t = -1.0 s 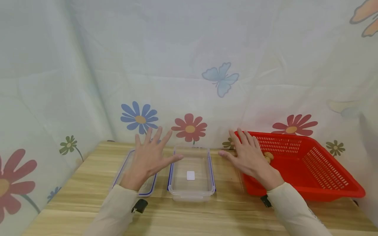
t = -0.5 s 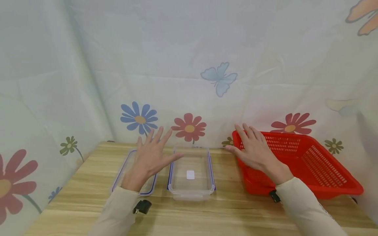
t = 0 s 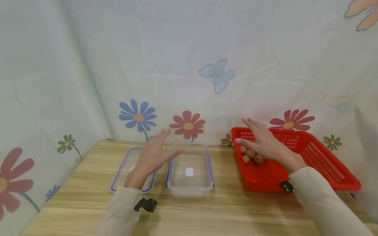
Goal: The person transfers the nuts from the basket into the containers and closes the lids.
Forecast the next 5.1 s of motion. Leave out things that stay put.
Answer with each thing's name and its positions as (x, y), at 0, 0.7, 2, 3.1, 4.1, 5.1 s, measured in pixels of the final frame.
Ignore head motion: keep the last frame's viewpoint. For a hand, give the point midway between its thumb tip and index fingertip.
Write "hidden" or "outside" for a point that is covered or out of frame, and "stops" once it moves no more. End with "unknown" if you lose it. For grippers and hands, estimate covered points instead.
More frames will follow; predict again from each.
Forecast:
brown walnut: (258, 159) (258, 159) (258, 159) (257, 160) (251, 145) (236, 133)
left hand: (173, 138) (173, 141) (169, 152) stops
right hand: (234, 130) (246, 125) (251, 145) (250, 157) (245, 142) (232, 131)

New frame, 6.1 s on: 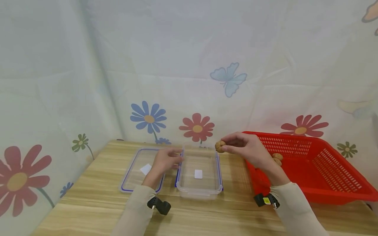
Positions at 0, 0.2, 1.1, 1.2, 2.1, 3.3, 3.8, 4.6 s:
brown walnut: (220, 146) (214, 150) (195, 163) (194, 165) (186, 179) (186, 185) stops
right hand: (218, 144) (212, 148) (192, 161) (191, 162) (183, 177) (183, 182) (185, 177) (204, 151)

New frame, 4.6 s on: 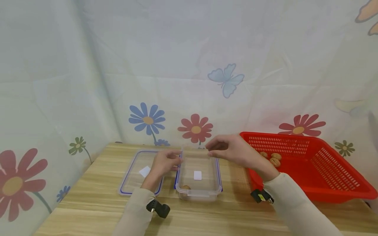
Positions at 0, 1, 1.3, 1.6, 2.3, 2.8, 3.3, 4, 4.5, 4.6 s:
right hand: (203, 151) (238, 135) (245, 133) (251, 133) (258, 137) (262, 144) (265, 152) (266, 158) stops

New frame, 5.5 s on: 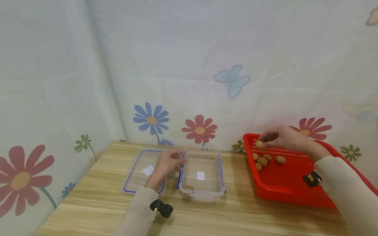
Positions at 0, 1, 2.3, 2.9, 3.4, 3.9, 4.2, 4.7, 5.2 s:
brown walnut: (260, 145) (236, 147) (206, 176) (200, 186) (199, 189) stops
right hand: (254, 144) (232, 147) (202, 173) (195, 183) (196, 186) (197, 188) (197, 188) (198, 180) (211, 164)

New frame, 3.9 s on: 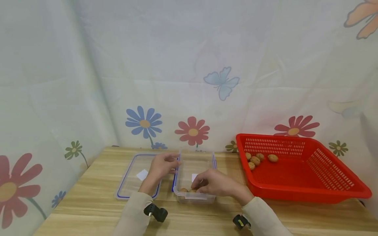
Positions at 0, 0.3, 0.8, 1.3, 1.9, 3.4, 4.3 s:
right hand: (191, 189) (191, 189) (193, 181) (204, 165) (232, 143) (260, 142) (266, 153)

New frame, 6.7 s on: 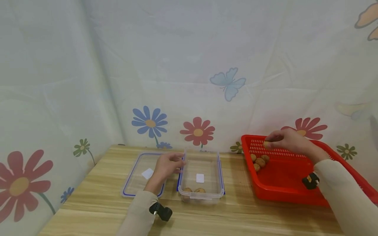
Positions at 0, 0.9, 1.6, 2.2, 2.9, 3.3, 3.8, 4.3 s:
brown walnut: (268, 144) (247, 146) (232, 163) (219, 175) (210, 187) (209, 189) (209, 190) (210, 192)
right hand: (258, 144) (241, 145) (226, 161) (213, 173) (204, 186) stops

